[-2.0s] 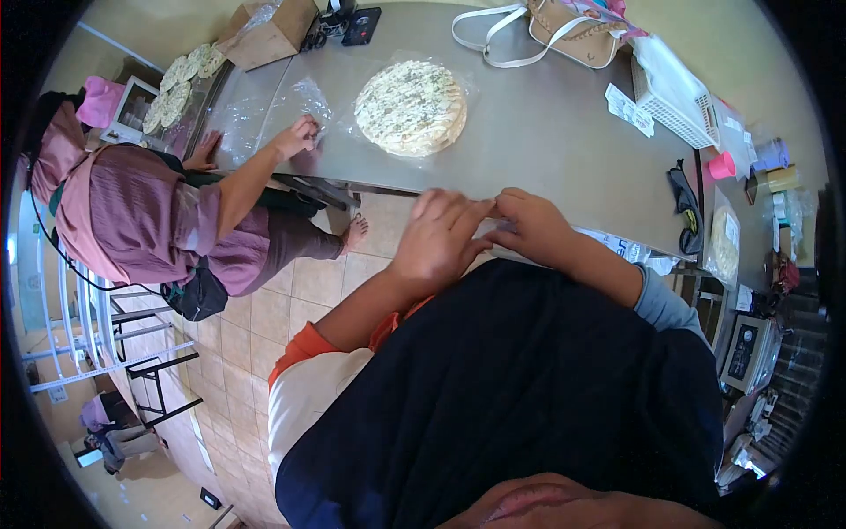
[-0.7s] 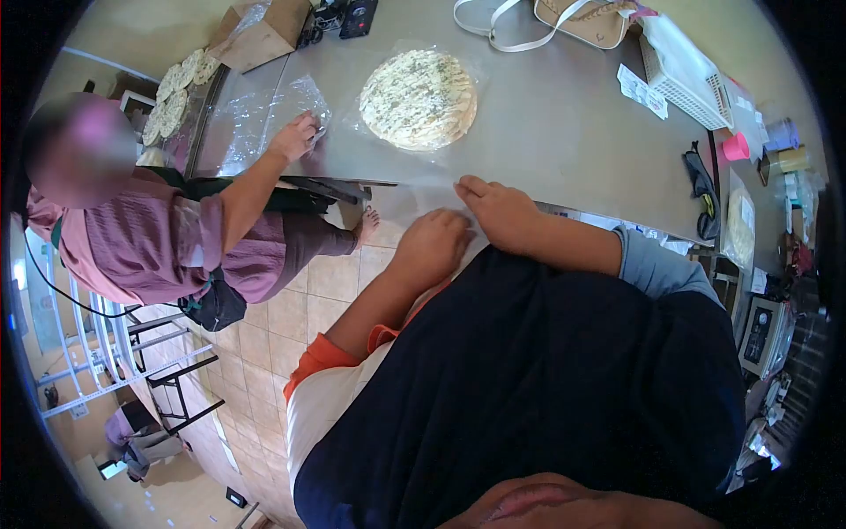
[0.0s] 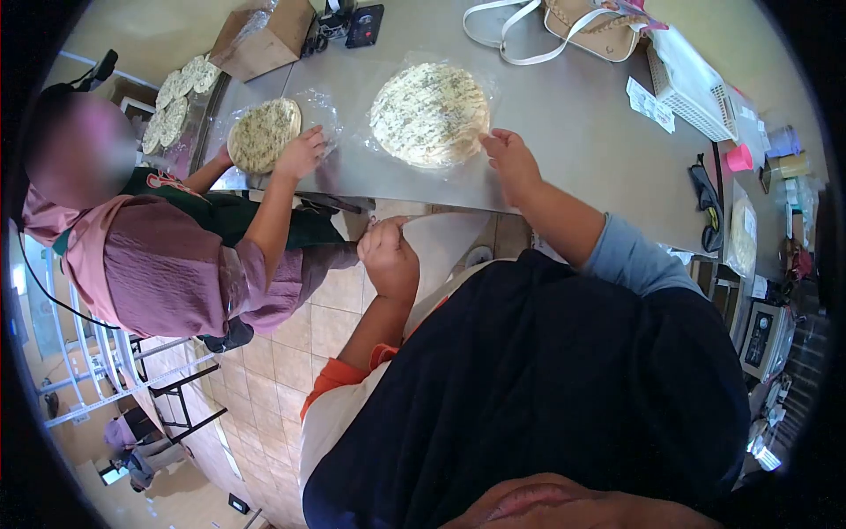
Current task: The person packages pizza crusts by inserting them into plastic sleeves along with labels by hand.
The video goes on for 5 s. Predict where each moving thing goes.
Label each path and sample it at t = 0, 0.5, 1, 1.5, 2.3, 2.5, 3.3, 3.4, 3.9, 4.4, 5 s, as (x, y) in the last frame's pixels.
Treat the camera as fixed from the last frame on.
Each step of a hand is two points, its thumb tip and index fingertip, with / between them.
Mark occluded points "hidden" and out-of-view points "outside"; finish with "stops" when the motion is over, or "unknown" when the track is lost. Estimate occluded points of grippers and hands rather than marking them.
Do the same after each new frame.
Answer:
clear plastic sleeve: (440, 251) (408, 268) (403, 292) (522, 224) (606, 156) (606, 145) (601, 135) (594, 133) (587, 132) (598, 164) (601, 168)
wrapped herb pizza crust: (428, 114) (424, 111) (563, 153) (664, 234) (695, 241) (662, 237) (615, 218) (622, 214) (612, 196) (617, 188) (596, 165)
left hand: (397, 232)/(402, 224) (366, 262)/(371, 251) (363, 273)/(370, 265) (500, 143)/(512, 138) (647, 156)/(645, 150) (658, 158)/(653, 153) (581, 195)/(569, 187) (572, 199)/(555, 197) (570, 192)/(562, 194) (597, 230)/(592, 230) (587, 232)/(579, 232)
right hand: (479, 139)/(483, 136) (448, 99)/(447, 97) (600, 150)/(589, 143) (697, 240)/(684, 221) (724, 237)/(713, 217) (693, 225)/(679, 213) (646, 194)/(629, 184) (658, 192)/(638, 180) (648, 179)/(633, 163) (663, 186)/(643, 168) (631, 219)/(623, 228)

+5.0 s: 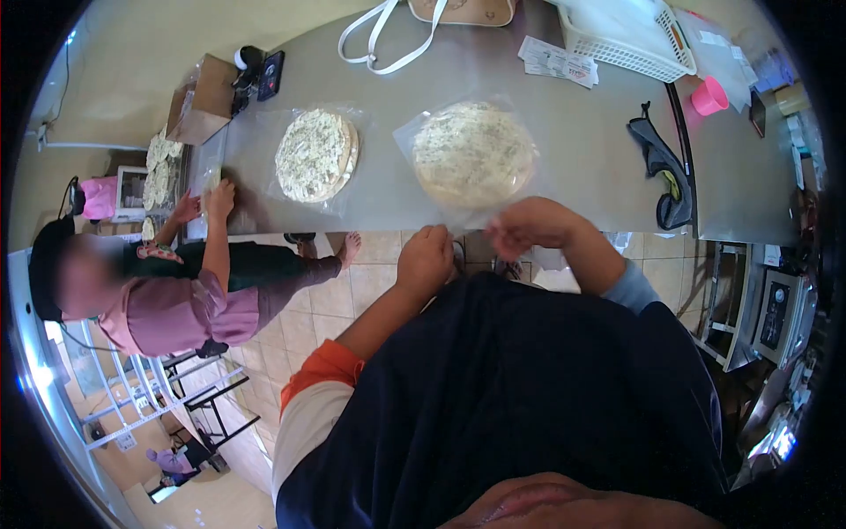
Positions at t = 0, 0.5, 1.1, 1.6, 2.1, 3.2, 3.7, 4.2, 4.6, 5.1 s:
clear plastic sleeve: (472, 161) (473, 157) (473, 157) (473, 157) (473, 162) (471, 162) (476, 165) (631, 237) (755, 187) (732, 181)
wrapped herb pizza crust: (475, 155) (475, 155) (475, 155) (475, 155) (475, 155) (475, 155) (476, 165) (630, 236) (757, 187) (732, 177)
printed white paper label: hidden hidden (552, 55) (501, 259) (536, 238) (472, 150) (465, 153) (585, 150) (667, 157) (736, 171)
left hand: (450, 240)/(443, 240) (423, 265)/(414, 265) (416, 250)/(410, 251) (492, 226)/(513, 239) (498, 236)/(488, 224) (454, 222)/(463, 239) (472, 241)/(470, 248) (491, 250)/(493, 265) (496, 234)/(497, 247) (473, 204)/(451, 176)
right hand: (498, 217)/(492, 229) (575, 74)/(578, 64) (585, 69)/(582, 63) (540, 242)/(534, 234) (553, 242)/(546, 247) (476, 214)/(476, 178) (474, 220)/(474, 244) (699, 213)/(684, 220) (775, 217)/(769, 215) (696, 144)/(703, 138)

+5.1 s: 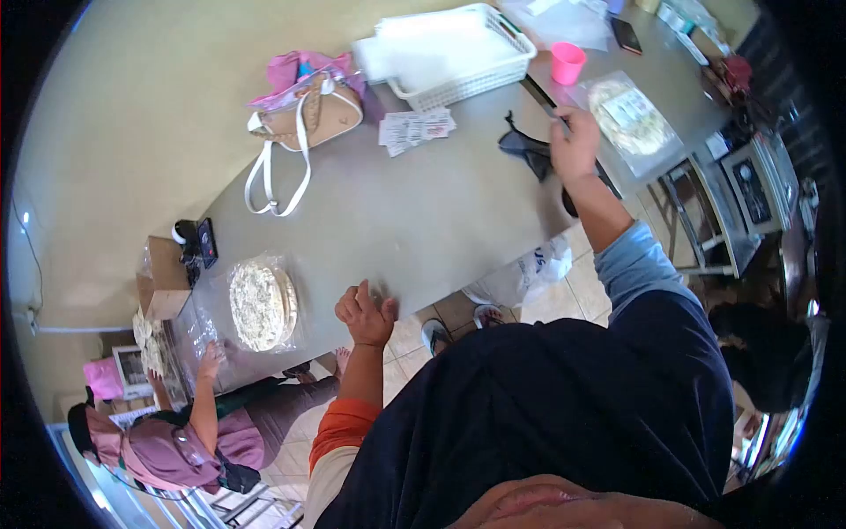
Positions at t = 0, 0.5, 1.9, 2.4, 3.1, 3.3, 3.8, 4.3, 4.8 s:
clear plastic sleeve: hidden (393, 57) (247, 374) (232, 402) (246, 376) (230, 415) (273, 443) (287, 426) (291, 419)
left hand: (390, 297)/(363, 282) (392, 295)/(362, 282) (310, 369)/(260, 365) (280, 404)/(286, 368) (251, 394)/(252, 392) (232, 427)/(233, 429) (263, 448)/(258, 450) (295, 425)/(294, 424) (267, 421)/(261, 414)
right hand: (556, 123)/(559, 112) (406, 75)/(425, 66) (259, 376)/(252, 365) (250, 413)/(244, 402) (283, 379)/(268, 373) (275, 371)/(262, 346) (273, 412)/(271, 413) (286, 409)/(277, 402) (267, 370)/(265, 357)

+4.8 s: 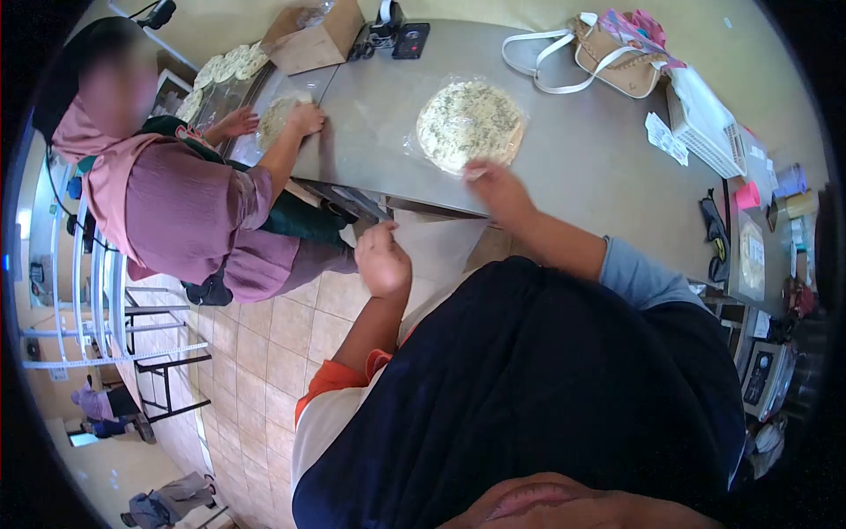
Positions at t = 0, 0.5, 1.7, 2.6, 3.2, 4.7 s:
clear plastic sleeve: (436, 258) (429, 280) (597, 177) (631, 161) (631, 161) (631, 194)
wrapped herb pizza crust: (469, 126) (472, 120) (673, 238) (649, 256) (634, 245) (640, 206)
left hand: (390, 239)/(393, 226) (384, 262)/(389, 255) (614, 132)/(626, 119) (664, 180)/(660, 177) (642, 206)/(647, 190) (626, 249)/(617, 251)
right hand: (465, 186)/(465, 173) (490, 111)/(488, 108) (697, 231)/(682, 210) (668, 232)/(654, 220) (660, 221)/(647, 208) (663, 218)/(650, 206)

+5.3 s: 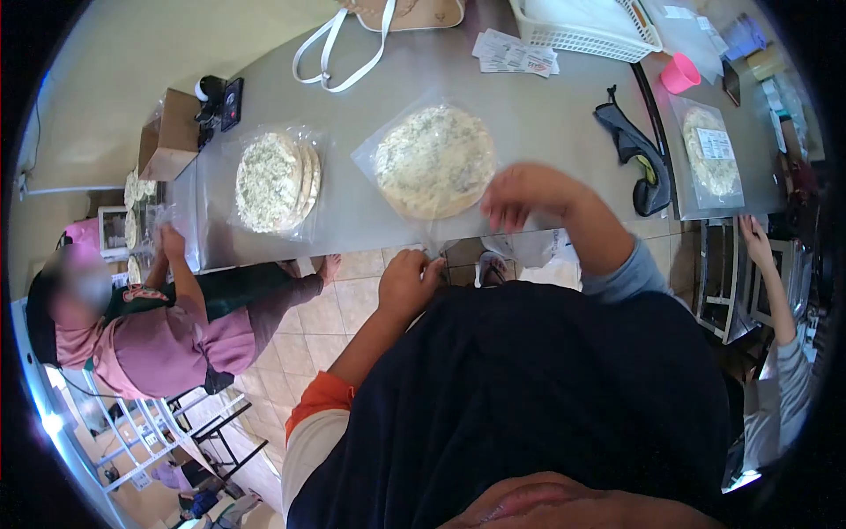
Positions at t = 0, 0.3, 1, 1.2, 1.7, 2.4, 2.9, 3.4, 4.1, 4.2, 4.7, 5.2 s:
clear plastic sleeve: (430, 165) (437, 165) (437, 165) (437, 165) (437, 165) (434, 164) (434, 169) (434, 166) (566, 228) (643, 229) (720, 169) (719, 166)
wrapped herb pizza crust: (435, 161) (435, 161) (435, 161) (435, 161) (435, 161) (435, 161) (435, 161) (435, 161) (570, 224) (644, 240) (722, 169) (719, 166)
printed white paper label: hidden (514, 51) (509, 49) (512, 50) (496, 261) (513, 251) (449, 173) (435, 160) (644, 156) (663, 157) (730, 168) (726, 164)
left hand: (439, 262)/(425, 269) (427, 282)/(417, 285) (409, 273)/(401, 279) (417, 269)/(410, 276) (491, 261)/(497, 236) (446, 230)/(443, 224) (431, 246)/(418, 251) (433, 239)/(439, 247) (426, 224)/(432, 236) (421, 209)/(425, 216) (437, 196)/(416, 178) (442, 193)/(414, 173)
right hand: (488, 199)/(484, 208) (534, 69)/(540, 50) (543, 68)/(540, 61) (550, 66)/(545, 57) (528, 251)/(527, 245) (525, 248)/(518, 253) (484, 213)/(494, 193) (456, 215)/(460, 175) (631, 211)/(616, 223) (700, 203)/(686, 208) (719, 211)/(715, 222) (588, 21)/(599, 25)

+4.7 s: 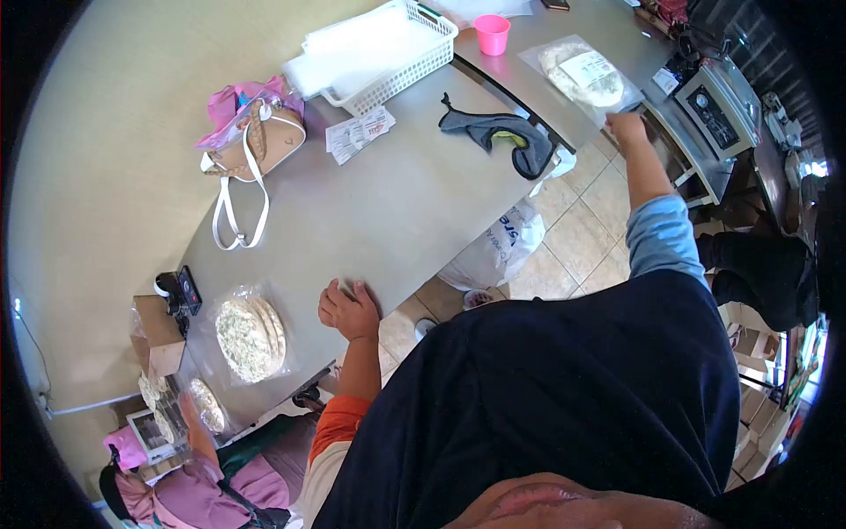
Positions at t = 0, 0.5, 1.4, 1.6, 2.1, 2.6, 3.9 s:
clear plastic sleeve: hidden hidden (336, 62) (335, 59) (319, 61) (335, 293) (308, 435)
left hand: (358, 284)/(335, 281) (361, 279)/(333, 277) (358, 281)/(335, 281) (356, 282)/(333, 281) (355, 289)/(328, 284) (307, 337)/(317, 335) (290, 451)/(280, 445)
right hand: (604, 111)/(610, 123) (371, 71)/(386, 63) (362, 77)/(358, 57) (366, 72)/(361, 60) (315, 75)/(315, 67) (373, 289)/(364, 281) (325, 406)/(312, 407)

